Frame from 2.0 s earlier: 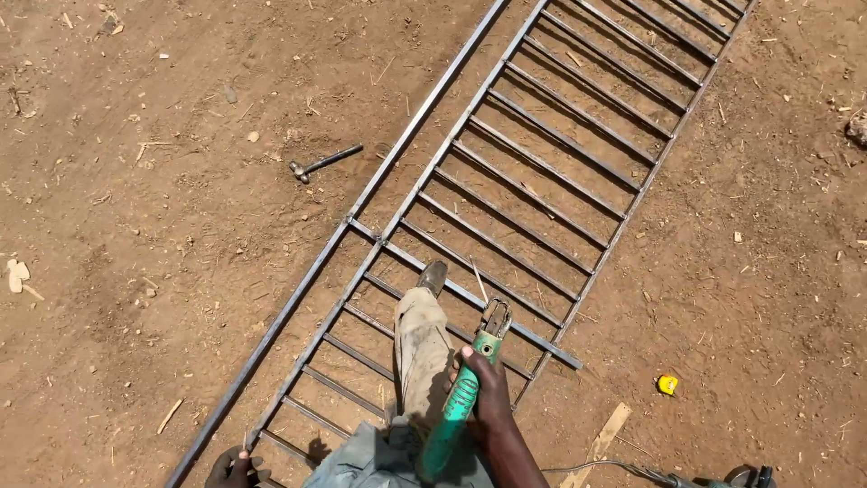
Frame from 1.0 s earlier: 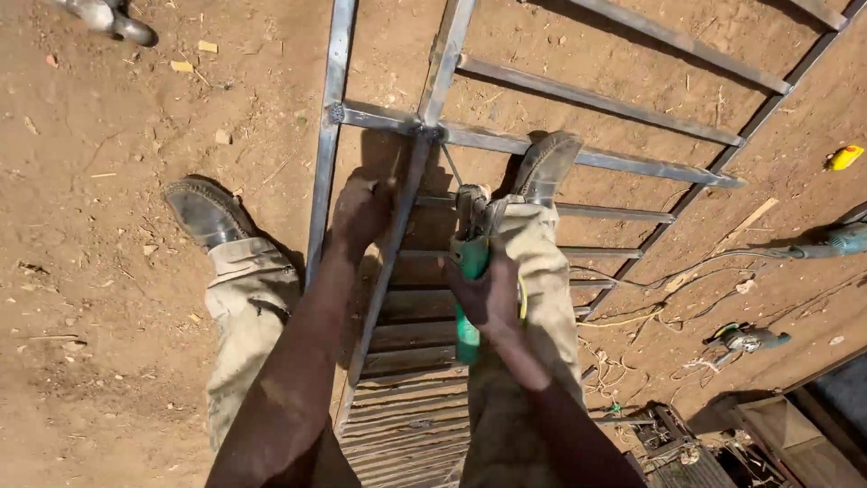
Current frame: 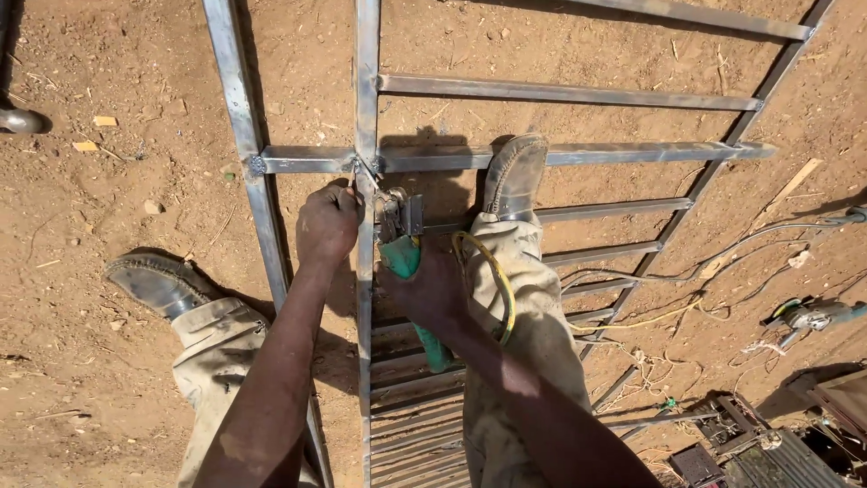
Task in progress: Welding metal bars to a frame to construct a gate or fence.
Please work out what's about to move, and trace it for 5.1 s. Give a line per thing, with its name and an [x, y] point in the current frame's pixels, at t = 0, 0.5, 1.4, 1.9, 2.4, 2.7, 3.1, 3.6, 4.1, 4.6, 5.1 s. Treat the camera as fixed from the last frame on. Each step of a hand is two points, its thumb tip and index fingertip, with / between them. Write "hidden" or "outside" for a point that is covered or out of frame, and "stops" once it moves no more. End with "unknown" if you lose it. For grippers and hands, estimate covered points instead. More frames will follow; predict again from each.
green welding electrode holder: [405, 267] [401, 267] [405, 259] [402, 257] [398, 259] [400, 260] [400, 258] [401, 257] [398, 256] [437, 270] [402, 258]
left hand: [352, 192]/[360, 215] [349, 192]/[360, 211] [347, 210]/[343, 216] [354, 191]/[361, 205] [354, 192]/[362, 202] [350, 192]/[353, 196] [350, 190]/[354, 189] [344, 185]/[356, 191] [349, 186]/[357, 197] [351, 183]/[359, 198] [350, 195]/[358, 216]
right hand: [378, 261]/[411, 256] [375, 264]/[407, 258] [380, 255]/[404, 257] [371, 251]/[404, 255] [374, 258]/[404, 257] [376, 259]/[404, 252] [369, 253]/[403, 257] [372, 255]/[404, 251] [375, 254]/[398, 249] [453, 228]/[397, 229] [371, 254]/[403, 245]

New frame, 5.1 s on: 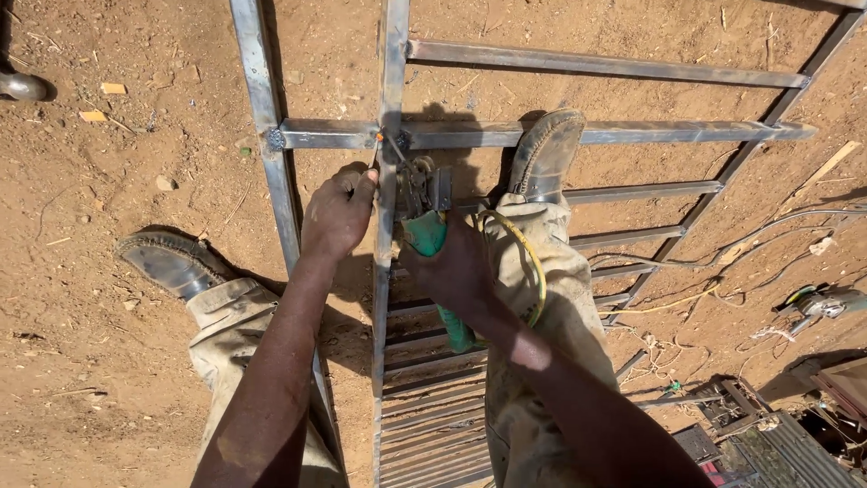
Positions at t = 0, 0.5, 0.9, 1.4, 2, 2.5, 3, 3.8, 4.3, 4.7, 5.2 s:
short thin metal filler rod: [374, 157] [374, 157] [374, 155] [375, 156] [373, 159] [379, 156] [374, 159] [362, 199] [343, 213] [351, 213] [341, 220]
left hand: [375, 175]/[380, 197] [367, 175]/[372, 189] [371, 173]/[377, 191] [376, 177]/[380, 194] [367, 171]/[374, 193] [372, 175]/[383, 207] [372, 165]/[389, 197] [366, 219]/[374, 238] [350, 234]/[357, 250] [354, 239]/[360, 250] [347, 249]/[351, 258]
right hand: [396, 239]/[429, 229] [398, 249]/[426, 228] [411, 227]/[423, 233] [393, 234]/[430, 244] [405, 241]/[431, 237] [396, 230]/[426, 230] [404, 240]/[425, 233] [405, 249]/[431, 224] [403, 241]/[429, 240] [405, 247]/[425, 240] [400, 238]/[430, 243]

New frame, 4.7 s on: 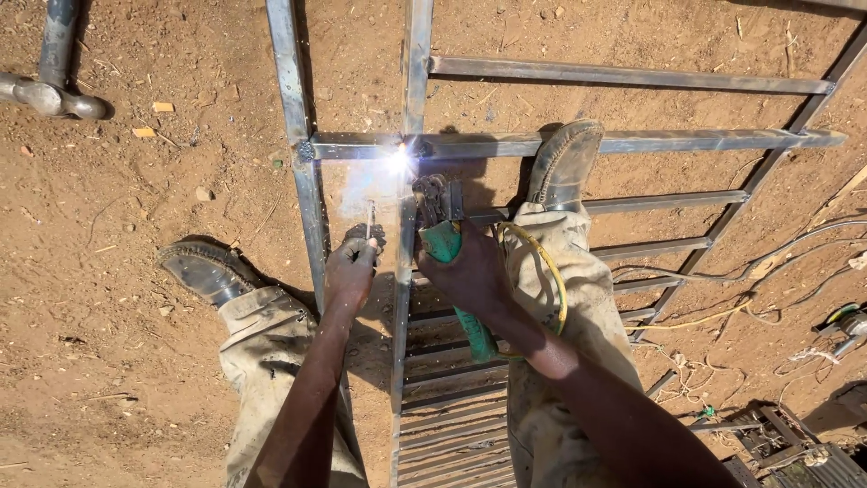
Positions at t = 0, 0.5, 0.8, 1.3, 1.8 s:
green welding electrode holder: [446, 251] [448, 246] [446, 248] [446, 247] [465, 233]
short thin metal filler rod: [370, 222] [360, 229] [362, 228] [362, 225] [287, 237]
left hand: [373, 248]/[379, 258] [366, 257]/[369, 266] [366, 256]/[370, 263] [362, 257]/[369, 265] [287, 264]/[289, 261]
right hand: [422, 250]/[441, 245] [417, 241]/[446, 247] [414, 240]/[446, 247] [416, 247]/[445, 248] [431, 213]/[478, 237]

